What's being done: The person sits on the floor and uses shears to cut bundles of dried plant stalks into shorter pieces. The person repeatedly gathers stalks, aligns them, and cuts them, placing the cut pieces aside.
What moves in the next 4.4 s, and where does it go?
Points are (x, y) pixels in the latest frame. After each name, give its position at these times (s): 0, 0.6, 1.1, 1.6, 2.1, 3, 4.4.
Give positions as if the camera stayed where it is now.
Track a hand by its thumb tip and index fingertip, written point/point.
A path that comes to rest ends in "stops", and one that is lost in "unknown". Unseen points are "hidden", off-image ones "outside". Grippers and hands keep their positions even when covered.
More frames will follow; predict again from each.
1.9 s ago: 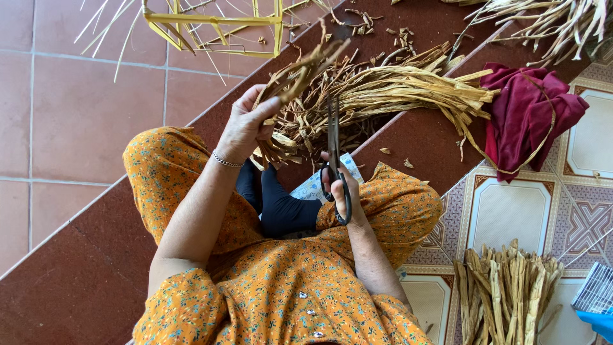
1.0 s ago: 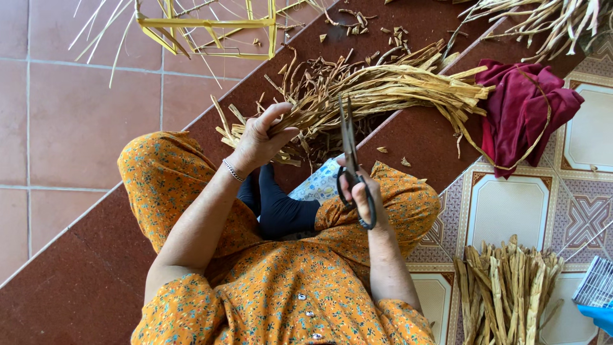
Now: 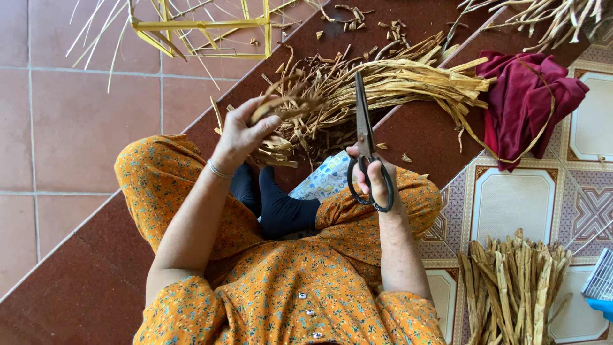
black-handled shears: (367, 150) (343, 165) (334, 132) (340, 151) (321, 140) (404, 141) (407, 147)
small bunch of dried stalks: (268, 117) (247, 105) (248, 105) (243, 103) (246, 104) (273, 70) (538, 280)
left hand: (278, 122)/(277, 102) (241, 102)/(243, 104) (245, 108)/(251, 104) (237, 98)/(238, 105) (235, 103)/(237, 109) (275, 77)/(278, 81) (310, 103)/(313, 92)
right hand: (375, 167)/(349, 153) (364, 176)/(329, 162) (356, 138)/(316, 134) (357, 153)/(321, 150) (348, 134)/(302, 139) (388, 137)/(414, 144) outside

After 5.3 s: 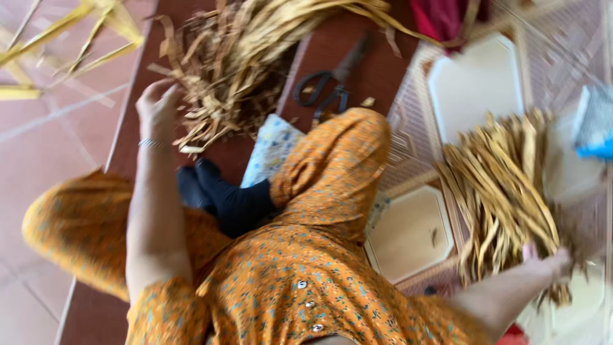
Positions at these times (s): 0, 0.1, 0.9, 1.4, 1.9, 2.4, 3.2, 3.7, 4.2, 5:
small bunch of dried stalks: (532, 216) (526, 202) hidden hidden hidden hidden hidden hidden hidden hidden
handful of long dried stalks: hidden hidden hidden hidden (327, 55) (360, 36) (371, 19) (394, 5) outside (191, 75)
large bundle of long dried stalks: (263, 38) (263, 38) (263, 38) outside (229, 27) stops
left hand: (177, 87)/(177, 80) (180, 85)/(180, 79) (293, 46)/outside (293, 40)/(288, 37) (268, 108)/(232, 52) (202, 106)/(200, 90) (254, 120)/(233, 76) (209, 121)/(203, 101) (205, 109)/(186, 101) (147, 51)/(170, 38)
right hand: (572, 229)/(558, 227) (557, 215)/(544, 215) (424, 105)/(425, 107) (309, 41)/(310, 40) (342, 28)/(338, 21) outside outside unknown

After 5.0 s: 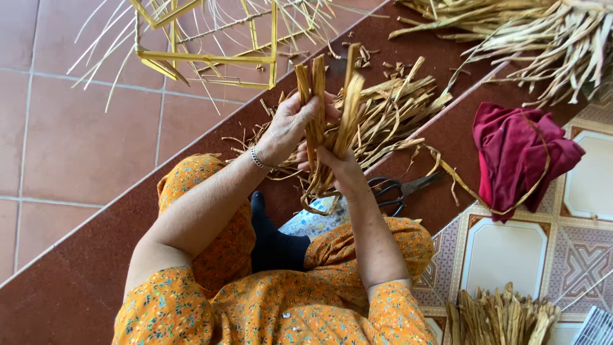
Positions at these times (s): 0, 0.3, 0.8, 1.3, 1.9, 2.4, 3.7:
handful of long dried stalks: (326, 125) (335, 126) (341, 126) (318, 114) (330, 122) (331, 125) (219, 64)
left hand: (317, 98)/(331, 97) (317, 110)/(324, 109) (327, 131)/(332, 121) (320, 97)/(324, 86) (331, 119)/(337, 101) (334, 130)/(336, 123) unknown
right hand: (319, 144)/(310, 140) (342, 131)/(337, 127) (357, 132)/(339, 125) (324, 145)/(315, 158) (325, 146)/(315, 151) (341, 144)/(322, 137) (319, 154)/(322, 151)

